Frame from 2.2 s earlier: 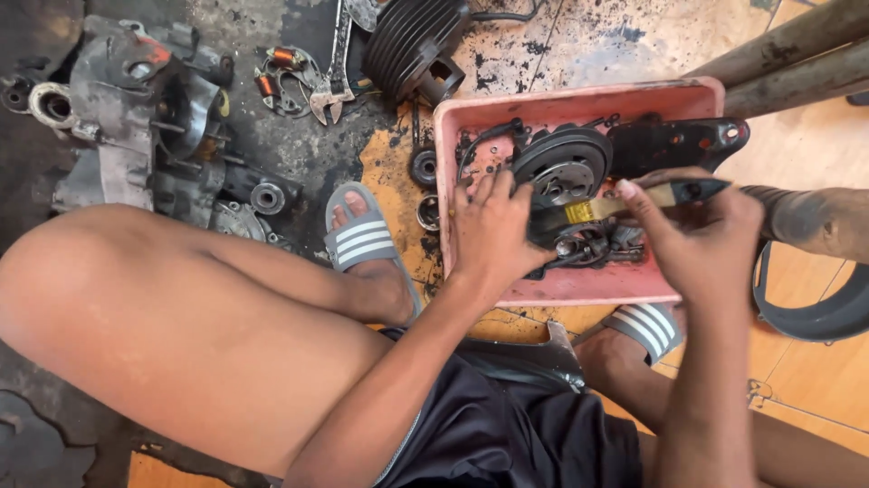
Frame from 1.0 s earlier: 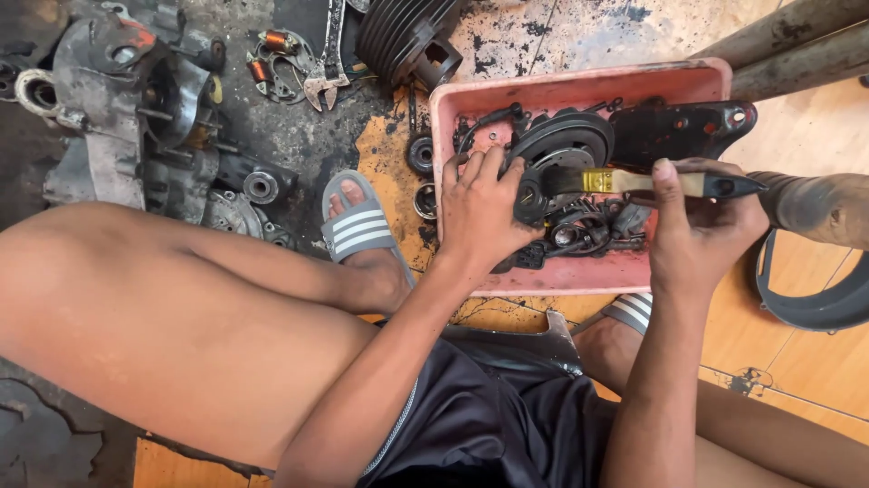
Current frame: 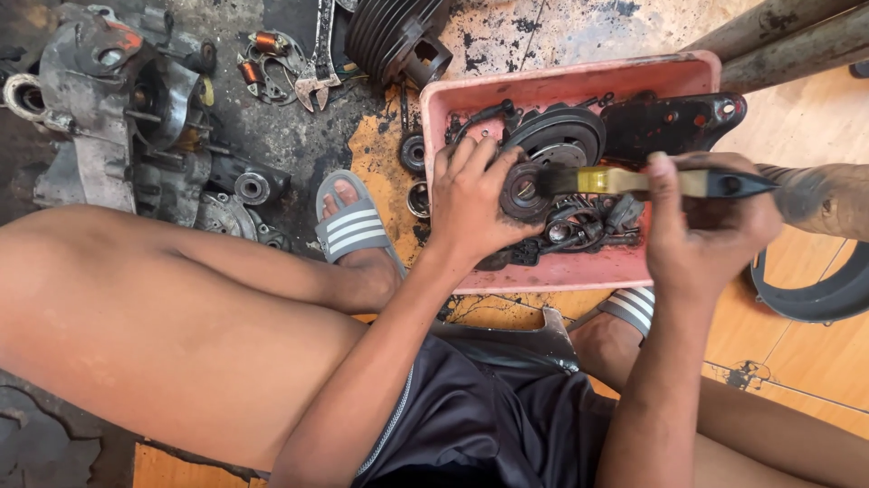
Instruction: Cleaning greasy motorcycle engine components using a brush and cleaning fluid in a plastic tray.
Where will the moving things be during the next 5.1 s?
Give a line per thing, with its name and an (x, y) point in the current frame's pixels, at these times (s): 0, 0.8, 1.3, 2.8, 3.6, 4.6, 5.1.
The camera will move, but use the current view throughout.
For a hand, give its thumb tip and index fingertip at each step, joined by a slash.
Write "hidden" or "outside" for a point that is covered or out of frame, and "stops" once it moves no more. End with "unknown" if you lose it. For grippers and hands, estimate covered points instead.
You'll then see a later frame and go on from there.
paintbrush with wooden handle and black tip: (652, 182) (802, 208) (787, 211) (671, 229) (644, 226) (635, 269) (633, 284)
round dark metal gear with centre hole: (525, 191) (596, 227) stops
left hand: (545, 228)/(516, 150) (564, 247)/(595, 225) (542, 240)/(564, 223) (499, 204)/(504, 192) (515, 216)/(487, 179) (522, 223)/(497, 184) (527, 225)/(505, 189)
right hand: (659, 153)/(679, 166) (743, 147)/(760, 167) (738, 147)/(755, 167) (678, 169)/(692, 173) (659, 165)/(669, 178) (636, 253)/(652, 246) (638, 275)/(642, 264)

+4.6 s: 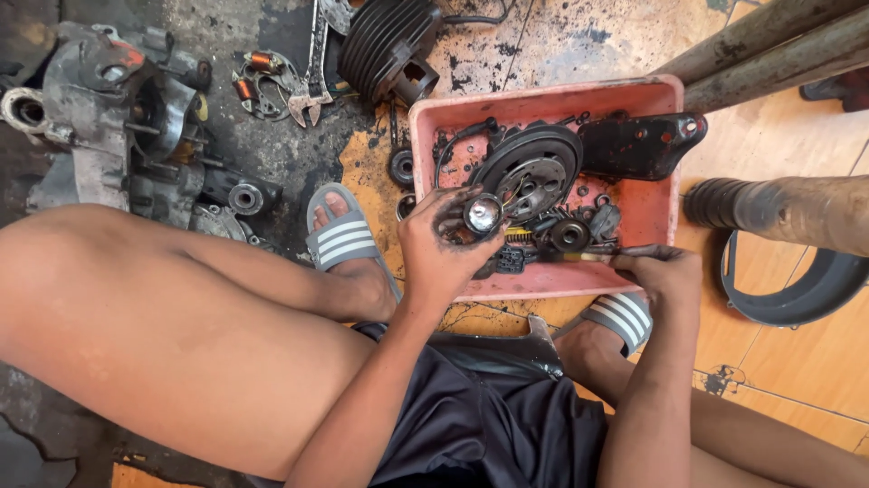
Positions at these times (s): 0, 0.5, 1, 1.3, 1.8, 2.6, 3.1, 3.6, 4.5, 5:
paintbrush with wooden handle and black tip: (597, 258) (599, 275) (585, 272) (594, 269) stops
small shiny domed metal cap: (482, 214) (488, 215) (495, 222) (503, 227) (509, 235) (483, 197) (469, 197) (469, 202) (471, 199) (478, 201)
plastic bottle with blue cap and red straw: (804, 211) (804, 211) (804, 211) (804, 211) (816, 209) (707, 196) (677, 260) (683, 254) (691, 246) (690, 236)
left hand: (502, 225)/(478, 189) (506, 228)/(485, 193) (513, 233)/(495, 202) (516, 237)/(500, 205) (522, 255)/(511, 211) (506, 217)/(483, 185) (479, 215)/(465, 171) (472, 215)/(469, 174) (486, 218)/(470, 179) (499, 218)/(479, 181)
right hand: (612, 258)/(626, 251) (615, 279)/(618, 269) (597, 274)/(604, 264) (642, 248)/(654, 244) (767, 185)/(854, 226) (710, 267)/(699, 160) (673, 305)/(661, 248) (675, 302)/(657, 251) (688, 285)/(674, 252) (684, 273)/(679, 246)

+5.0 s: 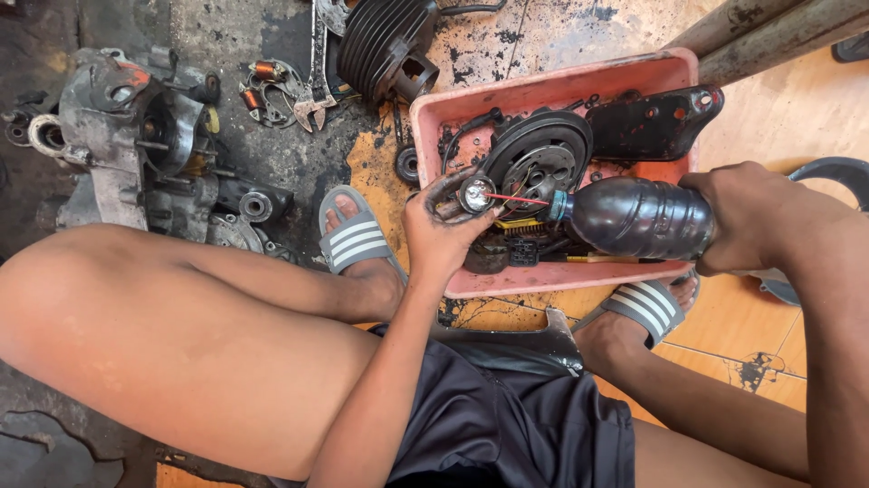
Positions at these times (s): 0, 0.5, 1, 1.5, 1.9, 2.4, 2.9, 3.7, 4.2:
paintbrush with wooden handle and black tip: (592, 259) (592, 259) (592, 259) (592, 259) (594, 257) (614, 246) hidden (543, 155) (543, 153)
small shiny domed metal cap: (477, 194) (483, 193) (477, 193) (490, 195) (498, 202) (510, 207) (506, 205) (484, 191) (471, 182)
plastic bottle with blue cap and red straw: (638, 218) (683, 198) (821, 166) (799, 173) stops
left hand: (499, 211)/(477, 174) (506, 207)/(485, 174) (500, 207)/(475, 175) (513, 210)/(491, 175) (519, 228)/(498, 179) (525, 229)/(508, 189) (526, 221)/(510, 182) (503, 206)/(487, 175) (474, 204)/(464, 162)
right hand: (699, 257)/(693, 229) (720, 250)/(695, 180) (757, 171)/(846, 172) (694, 233)/(709, 250) (623, 252)/(634, 243) (651, 248)/(648, 236) (640, 208)/(662, 195) (593, 172)/(601, 171) (555, 186)/(572, 182)

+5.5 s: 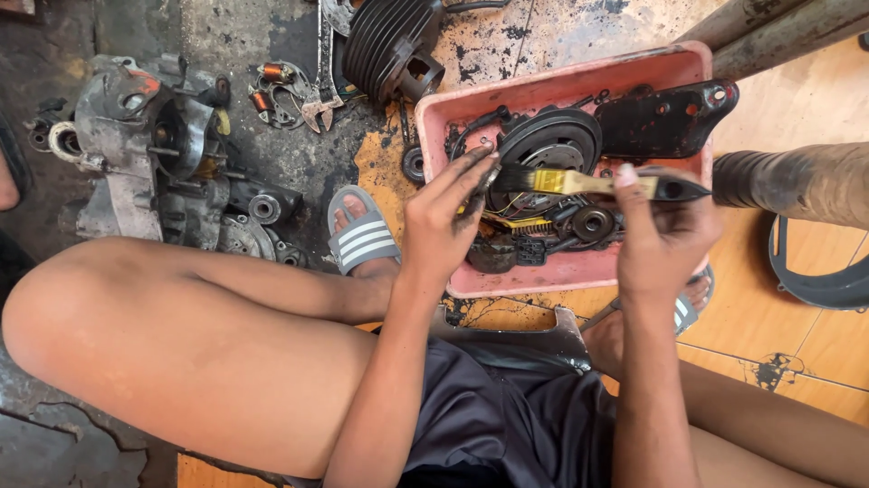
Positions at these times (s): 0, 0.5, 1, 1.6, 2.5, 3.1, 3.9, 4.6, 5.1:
paintbrush with wooden handle and black tip: (597, 184) (597, 182) (598, 183) (604, 175) (595, 184) (670, 167) (642, 193) (601, 190) (605, 190)
small shiny domed metal cap: (485, 187) (498, 184) (503, 183) (493, 173) (493, 174) (491, 167) (496, 184) (496, 204) (495, 198)
left hand: (476, 189)/(492, 157) (486, 220)/(509, 161) (496, 204)/(490, 169) (495, 192)/(483, 162) (494, 199)/(474, 177) (481, 191)/(492, 174) (510, 209)/(459, 135) (488, 231)/(474, 158) (497, 222)/(475, 149)
right hand: (624, 172)/(644, 175) (624, 172)/(633, 177) (625, 169)/(638, 175) (644, 173)/(649, 177) (678, 177)/(688, 183) (672, 184)/(689, 184) (598, 214)/(621, 211) (597, 184)/(604, 182) (592, 187)/(604, 179)

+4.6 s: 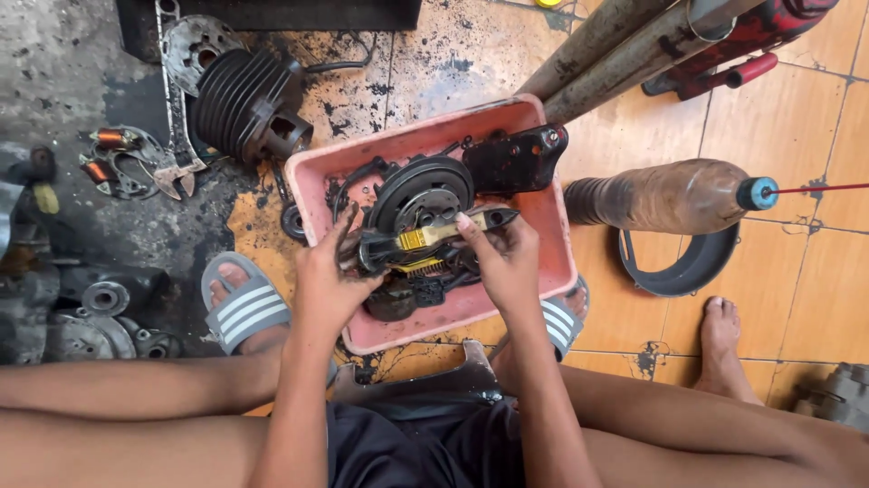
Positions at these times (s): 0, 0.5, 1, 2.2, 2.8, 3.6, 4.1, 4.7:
paintbrush with wooden handle and black tip: (441, 235) (440, 232) (460, 217) (460, 221) (458, 224) (492, 217) (474, 229) (474, 234)
small shiny domed metal cap: (373, 252) (371, 246) (367, 245) (361, 221) (362, 232) (354, 230) (350, 226) (364, 242)
left hand: (370, 280)/(343, 210) (377, 271)/(342, 201) (382, 266)/(356, 206) (342, 213)/(347, 196) (355, 254)/(348, 208) (331, 231)/(350, 212) (328, 237)/(343, 217) (356, 267)/(362, 216)
right hand: (462, 221)/(469, 218) (456, 225)/(466, 216) (478, 211)/(489, 208) (483, 209)/(496, 204) (492, 215)/(507, 209) (524, 210)/(540, 207) (497, 223)/(518, 218) (502, 229)/(524, 221)

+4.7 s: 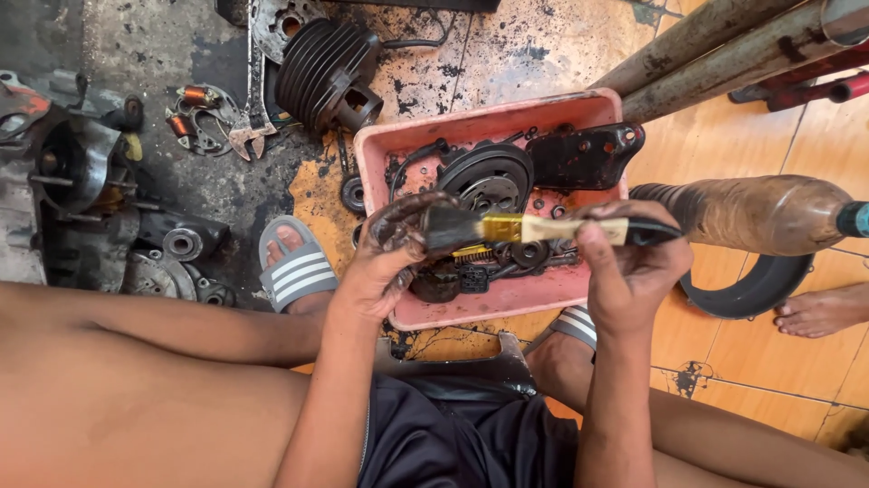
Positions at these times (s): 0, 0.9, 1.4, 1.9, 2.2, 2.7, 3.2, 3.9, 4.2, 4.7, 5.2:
paintbrush with wooden handle and black tip: (550, 228) (563, 224) (551, 232) (554, 224) (543, 220) (557, 215) (578, 216) (560, 207) (543, 223) (555, 216) (579, 216)
small shiny domed metal cap: (436, 222) (437, 223) (432, 220) (439, 220) (439, 221) (444, 216) (441, 209) (443, 210) (433, 204) (423, 199) (432, 199)
left hand: (428, 246)/(435, 196) (465, 248)/(434, 180) (446, 254)/(417, 181) (435, 242)/(431, 206) (449, 245)/(445, 207) (451, 245)/(442, 186) (434, 234)/(424, 185) (452, 242)/(432, 185) (441, 230)/(424, 180) (441, 221)/(418, 174) (408, 201)/(438, 183)
right hand: (581, 226)/(604, 221) (590, 213)/(608, 215) (576, 231)/(595, 225) (576, 227)/(593, 218) (573, 214)/(575, 214) (600, 212)/(607, 204) (624, 214)/(633, 210) (608, 214)/(620, 207) (579, 227)/(595, 219) (606, 217)/(619, 212) (636, 218)/(646, 211)

